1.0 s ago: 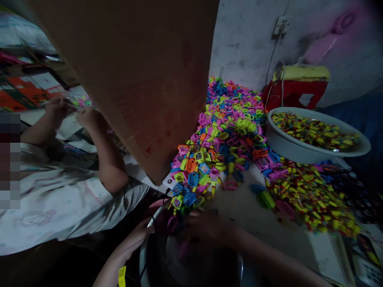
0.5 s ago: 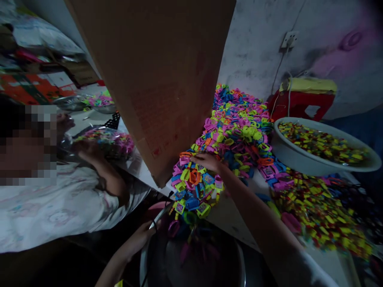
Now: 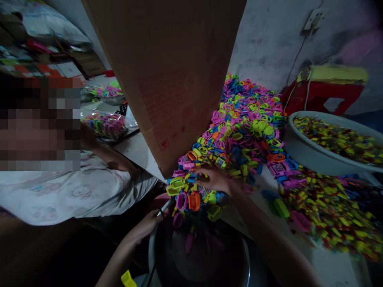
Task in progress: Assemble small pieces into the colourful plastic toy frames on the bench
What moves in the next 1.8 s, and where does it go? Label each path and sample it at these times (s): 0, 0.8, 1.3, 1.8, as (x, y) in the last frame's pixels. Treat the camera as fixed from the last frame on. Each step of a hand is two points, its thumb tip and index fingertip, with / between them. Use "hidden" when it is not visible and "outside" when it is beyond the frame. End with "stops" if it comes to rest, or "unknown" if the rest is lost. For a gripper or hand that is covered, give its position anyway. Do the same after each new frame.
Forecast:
bunch of assembled colourful toy frames: (193, 195) (188, 211) (186, 217) (190, 226)
left hand: (169, 214)/(169, 215) (172, 208)/(173, 210) (172, 207)/(173, 207) (166, 219)/(170, 206)
right hand: (196, 182)/(194, 176) (191, 228)/(191, 222) (182, 191)/(176, 185) (178, 214)/(174, 208)

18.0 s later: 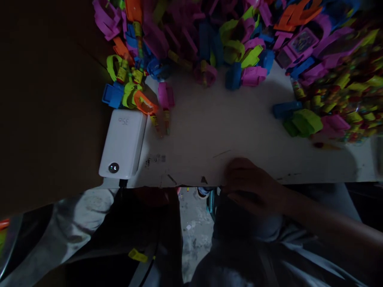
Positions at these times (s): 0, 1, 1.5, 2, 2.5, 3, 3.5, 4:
handful of colourful plastic toy frames: (200, 72) (200, 72) (200, 72) (173, 75) (185, 99) (196, 118) (181, 109) (178, 113)
right hand: (230, 195)/(225, 196) (226, 196)/(226, 200) (313, 157)/(296, 146) unknown

